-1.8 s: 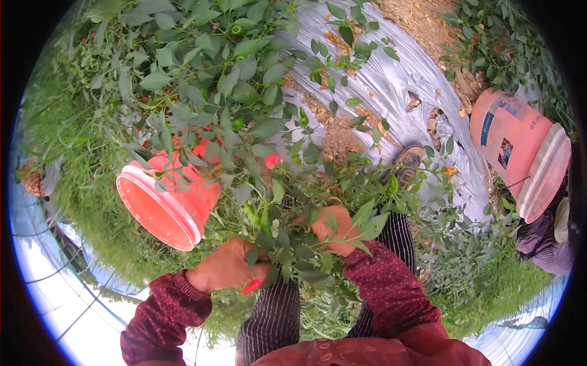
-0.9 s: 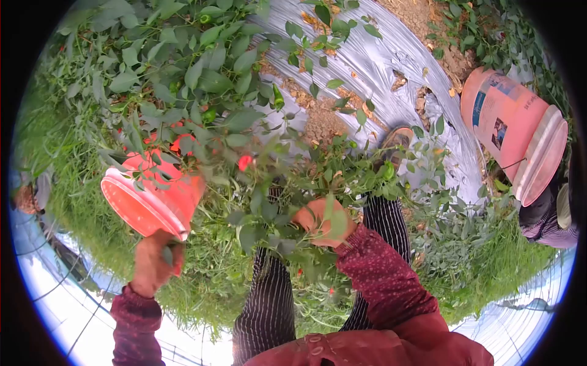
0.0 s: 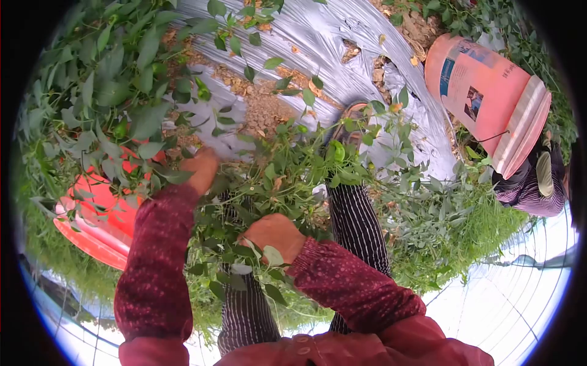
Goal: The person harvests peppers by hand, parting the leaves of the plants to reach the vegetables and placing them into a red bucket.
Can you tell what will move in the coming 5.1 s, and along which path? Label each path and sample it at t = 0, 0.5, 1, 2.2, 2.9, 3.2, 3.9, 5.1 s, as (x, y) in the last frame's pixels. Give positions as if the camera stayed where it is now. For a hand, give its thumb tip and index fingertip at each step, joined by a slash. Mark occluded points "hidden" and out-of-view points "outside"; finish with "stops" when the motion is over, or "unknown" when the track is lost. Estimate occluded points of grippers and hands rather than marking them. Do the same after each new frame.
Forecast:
curved green pepper: (202, 89) (202, 89) hidden (234, 86) (255, 89) (248, 83) (181, 29) (50, 235)
handful of green peppers: hidden hidden hidden hidden outside outside (242, 34) (56, 267)
left hand: (205, 170)/(210, 163) (236, 193)/(232, 188) (223, 108)/(231, 97) (232, 115)/(223, 88) (249, 110)/(248, 93) (244, 108)/(244, 90) (205, 31)/(213, 30) (65, 246)/(65, 214)
right hand: (253, 254)/(250, 246) (251, 225)/(253, 207) (238, 221)/(246, 229) (322, 158)/(324, 117) outside outside (245, 13)/(252, 18) (44, 201)/(52, 187)

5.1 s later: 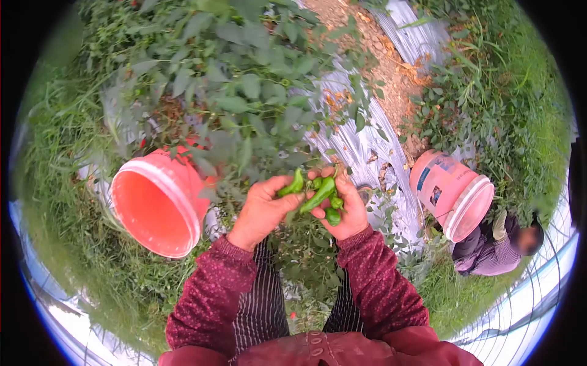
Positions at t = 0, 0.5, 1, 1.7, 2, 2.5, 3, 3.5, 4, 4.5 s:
handful of green peppers: (325, 197) (143, 216) hidden hidden hidden hidden hidden hidden hidden hidden
handful of green peppers: hidden hidden hidden hidden hidden (329, 96) (331, 111) (334, 129) (337, 150) (344, 143)
leafy pepper branch: hidden hidden (310, 65) (351, 79) (357, 76) (324, 68) (339, 112) (347, 114) (332, 90) (341, 99)
left hand: (303, 194)/(304, 183) (147, 230)/(145, 220) (203, 151)/(206, 143) (338, 85)/(335, 56) (342, 87)/(338, 61) (322, 87)/(324, 82) (328, 117)/(328, 111) (327, 120)/(327, 112) (323, 104)/(324, 96) (323, 109)/(327, 102)
right hand: (341, 177)/(325, 172) (156, 225)/(166, 204) (244, 140)/(240, 125) (313, 170)/(306, 165) (334, 152)/(326, 145) (360, 129)/(355, 124) (346, 141)/(354, 117) (339, 136)/(350, 125) (343, 150)/(339, 129) (360, 123)/(351, 116)

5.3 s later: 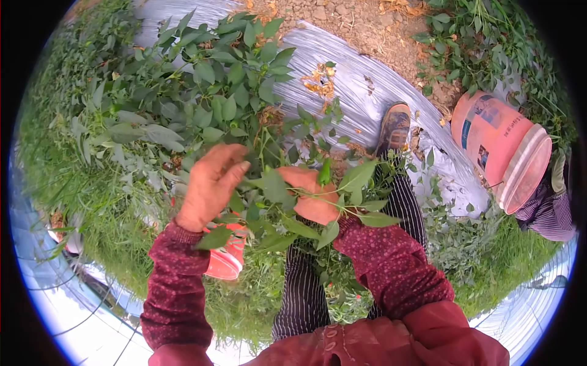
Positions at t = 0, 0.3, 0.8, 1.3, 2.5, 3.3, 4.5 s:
small bunch of green peppers: hidden (282, 183) (285, 202) hidden hidden (249, 138) hidden
leafy pepper branch: (298, 197) (314, 193) (320, 202) (320, 217) (305, 188) (295, 70) (295, 70)
left hand: (250, 174)/(251, 154) (285, 197)/(283, 177) (288, 208)/(287, 191) (303, 183)/(293, 174) (249, 123)/(241, 115) (257, 144)/(256, 126) (244, 115)/(241, 109)
right hand: (279, 198)/(272, 179) (281, 201)/(268, 168) (284, 201)/(272, 175) (308, 216)/(295, 205) (307, 182)/(298, 161) (330, 151)/(309, 148) (318, 150)/(304, 148)

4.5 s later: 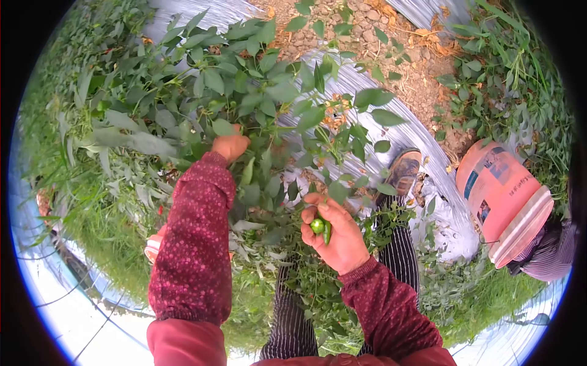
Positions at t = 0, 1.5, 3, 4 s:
handful of green peppers: (321, 228) (321, 214) (342, 211) (336, 227)
small bunch of green peppers: hidden (280, 227) (265, 195) hidden
left hand: (246, 138)/(243, 130) (297, 240)/(282, 218) (287, 190)/(280, 171) (257, 170)/(257, 156)
right hand: (323, 206)/(308, 201) (324, 196)/(316, 191) (343, 201)/(332, 194) (357, 216)/(332, 209)

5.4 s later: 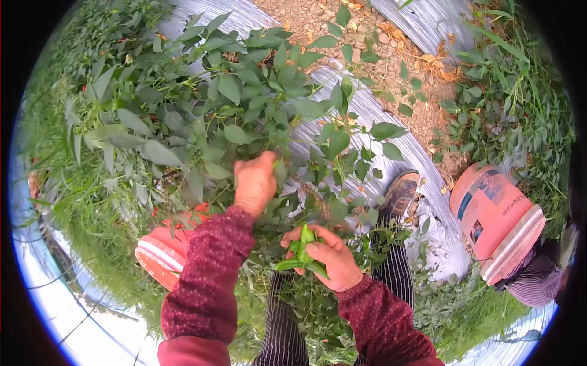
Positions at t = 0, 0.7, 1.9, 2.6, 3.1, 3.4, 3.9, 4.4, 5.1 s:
handful of green peppers: (302, 253) (308, 243) (312, 242) (308, 241) (311, 239) (313, 238) (306, 225) (330, 224) (287, 229)
long green pepper: hidden hidden hidden hidden (314, 144) (291, 117) (292, 159) (283, 222) (251, 226)
left hand: (268, 171)/(267, 158) (295, 180)/(304, 164) (296, 159)/(290, 155) (297, 180)/(291, 168) (302, 161)/(292, 148) (297, 140)/(297, 132) (288, 161)/(291, 139) (281, 206)/(282, 187) (270, 222)/(268, 208)
right hand: (307, 246)/(291, 234) (315, 232)/(300, 221) (318, 229)/(303, 220) (315, 229)/(300, 218) (318, 227)/(302, 216) (321, 226)/(307, 214) (317, 221)/(303, 201) (341, 208)/(327, 195) (282, 238)/(280, 211)

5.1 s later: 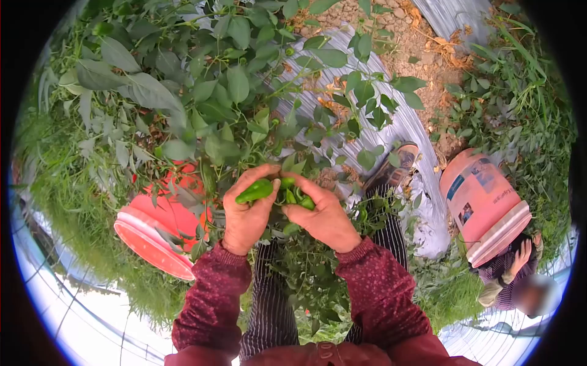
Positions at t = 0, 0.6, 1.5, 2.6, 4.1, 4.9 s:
handful of green peppers: (295, 195) (304, 199) (285, 212) (297, 210) (188, 338) hidden
long green pepper: (255, 191) (261, 220) (241, 249) (257, 253) (171, 354) hidden
left hand: (278, 187)/(276, 170) (272, 219)/(265, 201) (262, 236)/(256, 234) (277, 246)/(273, 228) (169, 349)/(169, 349) (152, 365)/(156, 357)
right hand: (290, 205)/(288, 174) (297, 195)/(293, 182) (286, 203)/(282, 196) (300, 199)/(297, 188) (177, 331)/(178, 321) (137, 361)/(136, 346)

